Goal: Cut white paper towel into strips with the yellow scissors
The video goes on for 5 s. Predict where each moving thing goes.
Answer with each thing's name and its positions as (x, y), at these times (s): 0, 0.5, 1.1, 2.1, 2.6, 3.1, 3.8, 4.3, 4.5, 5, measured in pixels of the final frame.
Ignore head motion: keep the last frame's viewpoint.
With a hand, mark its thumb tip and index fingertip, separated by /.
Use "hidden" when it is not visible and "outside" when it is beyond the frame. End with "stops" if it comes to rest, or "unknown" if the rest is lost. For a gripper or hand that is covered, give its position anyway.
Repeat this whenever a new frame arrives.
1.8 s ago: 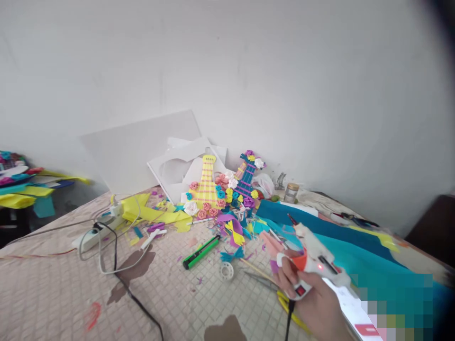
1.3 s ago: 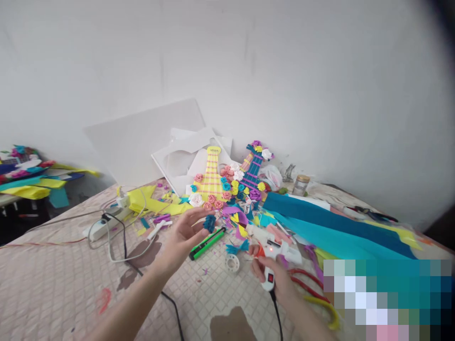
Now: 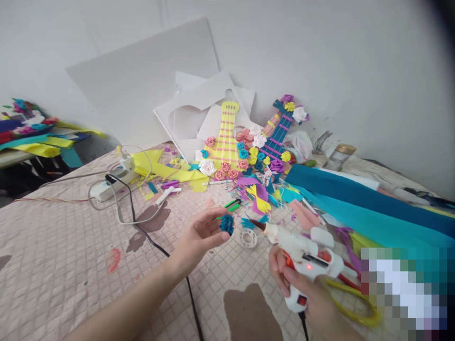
white hot glue gun: (299, 254) (294, 262) (295, 264) (294, 264) (293, 264) (292, 266) (299, 253) (305, 242) (311, 241) (320, 235)
dark teal paper flower: (227, 224) (231, 233) (231, 238) (233, 240) (232, 240) (232, 239) (226, 229) (211, 174) (211, 155) (208, 150)
left hand: (228, 236)/(226, 214) (233, 250)/(233, 222) (232, 255)/(232, 228) (234, 259)/(234, 232) (234, 259)/(234, 232) (232, 257)/(233, 230) (226, 242)/(226, 220) (214, 180)/(212, 171) (215, 160)/(215, 153) (212, 150)/(209, 147)
right hand: (285, 268)/(282, 275) (282, 273)/(279, 290) (283, 276)/(284, 294) (280, 277)/(285, 297) (280, 277)/(286, 297) (280, 280)/(288, 300) (287, 261)/(278, 272) (291, 248)/(282, 258) (295, 246)/(285, 258) (302, 240)/(291, 250)

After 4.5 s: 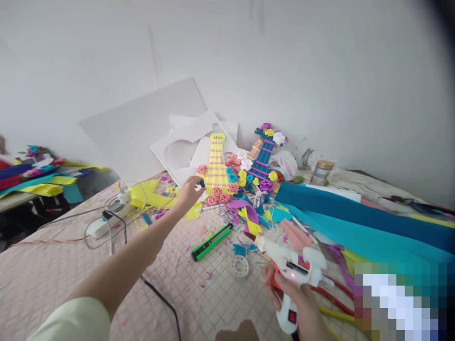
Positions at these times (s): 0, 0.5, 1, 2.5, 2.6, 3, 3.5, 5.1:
white hot glue gun: (290, 265) (299, 257) (294, 258) (289, 259) (288, 259) (289, 258) (289, 258) (283, 262)
left hand: (204, 188)/(204, 182) (204, 177)/(202, 174) (204, 179)/(202, 176) (203, 177)/(202, 176) (198, 174)/(197, 173) (199, 176)/(197, 176) unknown
right hand: (276, 272)/(269, 286) (283, 265)/(276, 277) (280, 265)/(271, 279) (277, 265)/(268, 281) (276, 265)/(268, 279) (275, 265)/(269, 281) (276, 266)/(268, 280) (271, 268)/(267, 277)

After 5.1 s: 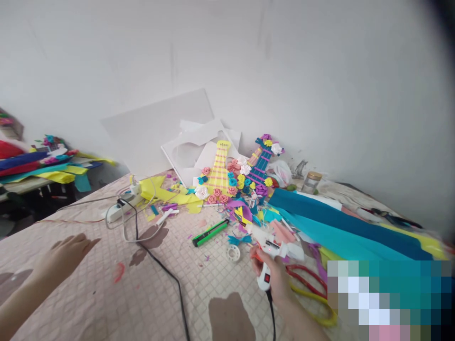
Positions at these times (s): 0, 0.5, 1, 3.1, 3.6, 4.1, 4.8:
white hot glue gun: (267, 245) (265, 245) (211, 228) (176, 240) stops
left hand: (98, 240)/(96, 248) (179, 235)/(187, 238) (166, 232)/(159, 253) (227, 286)/(220, 285) (212, 302)/(220, 292) (201, 304)/(189, 317) (243, 265)/(237, 286)
right hand: (257, 249)/(253, 258) (257, 251)/(252, 259) (200, 235)/(201, 241) unknown

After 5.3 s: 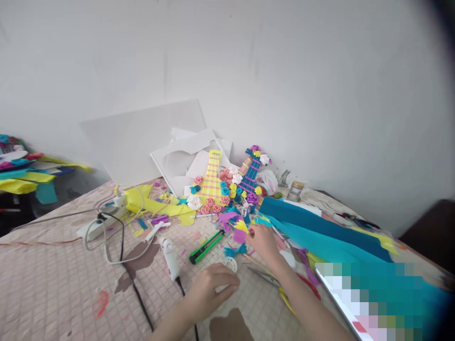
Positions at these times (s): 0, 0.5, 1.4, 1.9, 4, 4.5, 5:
yellow fringed paper bow: (242, 226) (250, 235) stops
left hand: (239, 289)/(244, 291) (242, 309)/(251, 301) (222, 264)/(244, 253) (211, 254)/(236, 248) (215, 237)/(231, 240) (248, 277)/(252, 286) (242, 291)/(249, 297)
right hand: (250, 232)/(248, 233) (217, 305)/(215, 283) (238, 276)/(235, 280) (257, 259)/(254, 259) unknown

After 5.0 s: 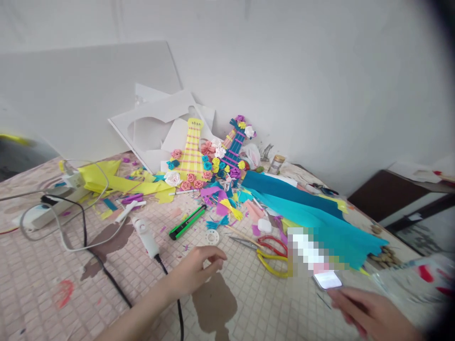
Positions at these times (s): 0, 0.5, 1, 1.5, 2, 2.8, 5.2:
small turquoise paper piece: (245, 197) (240, 196) (245, 192) (205, 241) (200, 237) (210, 234) (205, 237)
left hand: (223, 262)/(229, 266) (221, 270)/(225, 276) (220, 271)/(223, 275) (213, 241)/(215, 244) (205, 236)/(206, 246) (208, 239)/(208, 245) (209, 239)/(211, 243)
right hand: (317, 288)/(328, 311) (245, 193)/(247, 193) (248, 187)/(249, 186) (209, 242)/(207, 244) (229, 211)/(226, 219) (219, 241)/(213, 241) (237, 245)/(229, 233)

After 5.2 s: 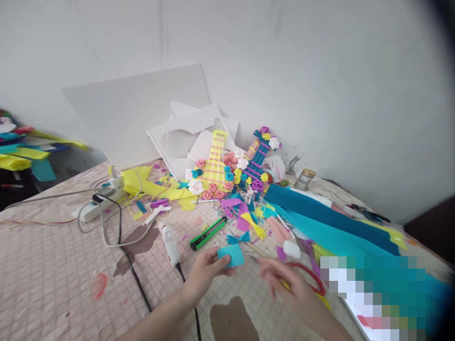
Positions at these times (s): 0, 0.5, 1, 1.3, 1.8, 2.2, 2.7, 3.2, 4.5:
left hand: (232, 257)/(233, 261) (229, 252)/(232, 257) (231, 257)/(231, 256) (229, 255)/(226, 247) (233, 269)/(230, 257) (231, 264)/(230, 259) (235, 264)/(231, 258) (232, 258)/(231, 256) (230, 257)/(229, 259)
right hand: (261, 268)/(252, 252) (235, 265)/(231, 242) (242, 263)/(234, 260) (241, 263)/(235, 263) (242, 260)/(236, 260) (240, 261)/(233, 261) (240, 259)/(238, 262) stops

